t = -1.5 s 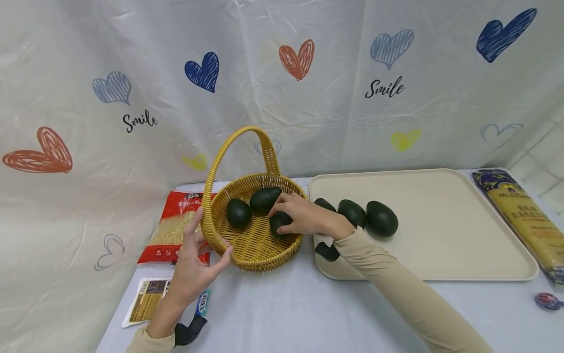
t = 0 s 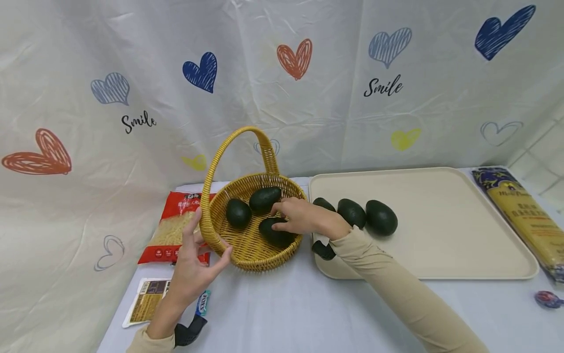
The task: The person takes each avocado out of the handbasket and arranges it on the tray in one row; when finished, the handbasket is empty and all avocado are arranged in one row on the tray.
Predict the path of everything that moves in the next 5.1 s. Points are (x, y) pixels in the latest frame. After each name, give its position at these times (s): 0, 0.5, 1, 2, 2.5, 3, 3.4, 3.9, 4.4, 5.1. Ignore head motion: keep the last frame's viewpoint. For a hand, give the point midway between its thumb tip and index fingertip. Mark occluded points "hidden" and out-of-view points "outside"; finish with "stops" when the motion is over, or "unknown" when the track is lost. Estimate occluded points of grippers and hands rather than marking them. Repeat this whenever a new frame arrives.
dark green avocado: (278, 231) (276, 231) (276, 230) (388, 190) (424, 210) (416, 221) stops
right hand: (278, 224) (271, 232) (270, 231) (385, 182) (422, 200) (414, 211) (415, 215) (412, 212) (417, 212) (421, 214)

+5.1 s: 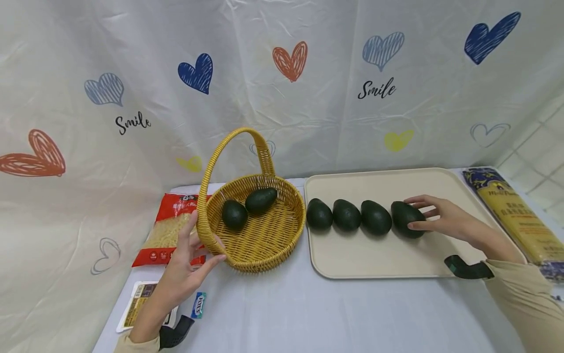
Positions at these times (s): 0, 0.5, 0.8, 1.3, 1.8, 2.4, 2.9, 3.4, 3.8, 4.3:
dark green avocado: (261, 200) (261, 200) (261, 200) (261, 200) (261, 200) (261, 200) (257, 201) (259, 201) (258, 203) (271, 222)
right hand: (415, 214) (411, 210) (412, 210) (416, 209) (414, 188) (296, 190) (255, 199) (257, 206) (255, 208) (263, 225)

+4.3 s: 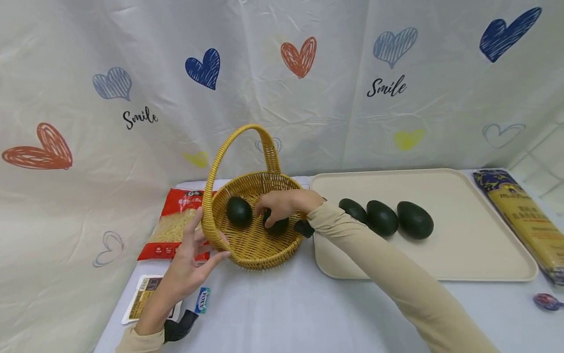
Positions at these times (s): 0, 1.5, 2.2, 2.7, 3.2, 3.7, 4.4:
dark green avocado: (276, 221) (277, 230) (269, 234) (283, 211) (387, 176) (476, 197) (455, 221)
right hand: (268, 223) (275, 227) (265, 236) (281, 212) (387, 174) (475, 194) (454, 217)

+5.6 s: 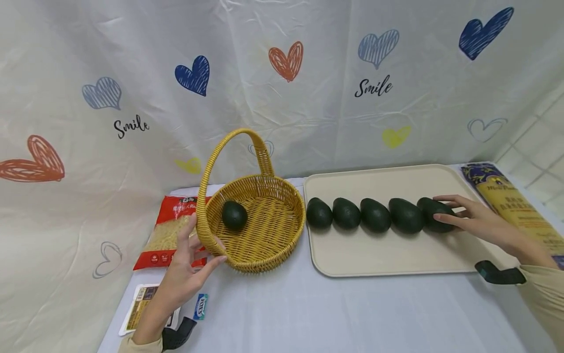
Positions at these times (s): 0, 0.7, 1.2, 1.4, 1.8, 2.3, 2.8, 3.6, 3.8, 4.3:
dark green avocado: (234, 216) (234, 216) (234, 216) (234, 216) (234, 216) (234, 216) (235, 215) (247, 227) (248, 228) (245, 234)
right hand: (445, 207) (449, 206) (451, 192) (427, 179) (329, 191) (248, 216) (236, 213) (242, 231) (244, 232) (241, 236)

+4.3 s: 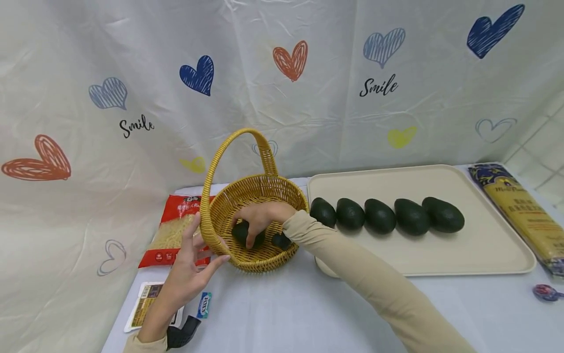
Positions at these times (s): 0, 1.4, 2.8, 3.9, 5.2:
dark green avocado: (248, 233) (433, 183) (482, 216) (475, 214) (483, 212)
right hand: (244, 235) (432, 182) (484, 206) (489, 207) (507, 201)

